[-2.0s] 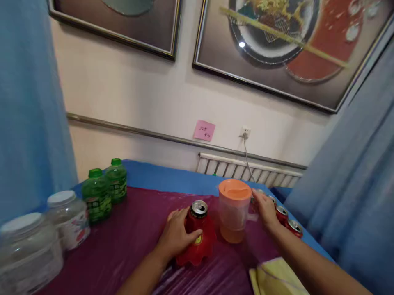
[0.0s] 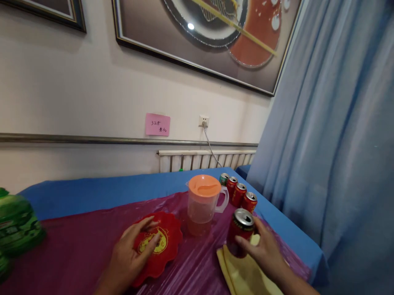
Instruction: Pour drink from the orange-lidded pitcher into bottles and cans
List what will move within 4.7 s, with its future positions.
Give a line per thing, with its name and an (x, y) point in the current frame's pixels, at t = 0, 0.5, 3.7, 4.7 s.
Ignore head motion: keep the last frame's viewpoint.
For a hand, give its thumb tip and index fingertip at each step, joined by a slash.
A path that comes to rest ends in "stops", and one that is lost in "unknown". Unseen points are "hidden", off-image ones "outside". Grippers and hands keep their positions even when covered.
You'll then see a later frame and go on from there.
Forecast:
red drink can with dark rim: (240, 233) (264, 218) (264, 222) (264, 222)
small clear bottle with red and white label: hidden hidden (81, 251) (133, 238)
white bottle cap: hidden hidden (106, 223) (173, 239)
left hand: (156, 236)/(152, 218) (152, 232)/(150, 220) (101, 252)/(71, 232) (127, 250)/(139, 230)
right hand: (237, 236)/(240, 217) (259, 215)/(266, 211) unknown

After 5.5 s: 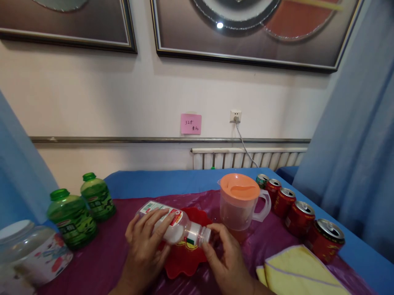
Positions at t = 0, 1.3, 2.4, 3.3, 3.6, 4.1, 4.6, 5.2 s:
orange-lidded pitcher: (238, 205) (238, 205) (235, 202) (223, 193) (224, 192) (224, 191) stops
small clear bottle with red and white label: (172, 225) (174, 226) (182, 233) stops
white bottle cap: (206, 237) (228, 288) stops
left hand: (167, 234)/(174, 215) (178, 234)/(171, 217) (184, 241)/(179, 219) (184, 243)/(177, 220) stops
right hand: (205, 246)/(204, 234) (235, 289)/(229, 280) (246, 172)/(258, 186) (211, 158)/(234, 166) (208, 158)/(233, 163) (206, 158)/(232, 161) (204, 160)/(230, 159) (201, 156)/(228, 155)

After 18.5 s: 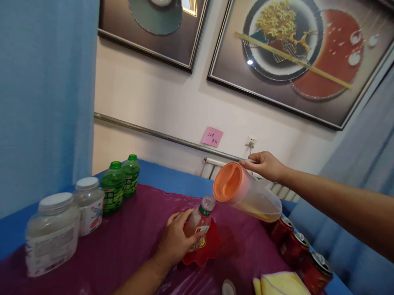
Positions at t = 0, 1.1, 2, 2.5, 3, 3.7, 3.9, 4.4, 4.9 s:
orange-lidded pitcher: (247, 192) (247, 193) (246, 193) (243, 196) (249, 215) (258, 218) (264, 214) stops
white bottle cap: (228, 288) (228, 288) (228, 288) (228, 288) (228, 288) (228, 288) (228, 288) (227, 283) (225, 212)
left hand: (199, 231)/(194, 211) (200, 231)/(194, 211) (200, 231)/(193, 211) (199, 231)/(194, 211) (200, 226)/(195, 209) (200, 223)/(193, 206) (200, 222)/(192, 206) (200, 222)/(193, 206) (202, 232)/(198, 210)
right hand: (238, 163)/(259, 168) (237, 164)/(258, 168) (238, 164)/(258, 168) (240, 165)/(257, 173) (266, 194)/(271, 209) (279, 214)/(273, 218) (280, 239)/(277, 229) outside/(219, 271) (223, 218)/(230, 213)

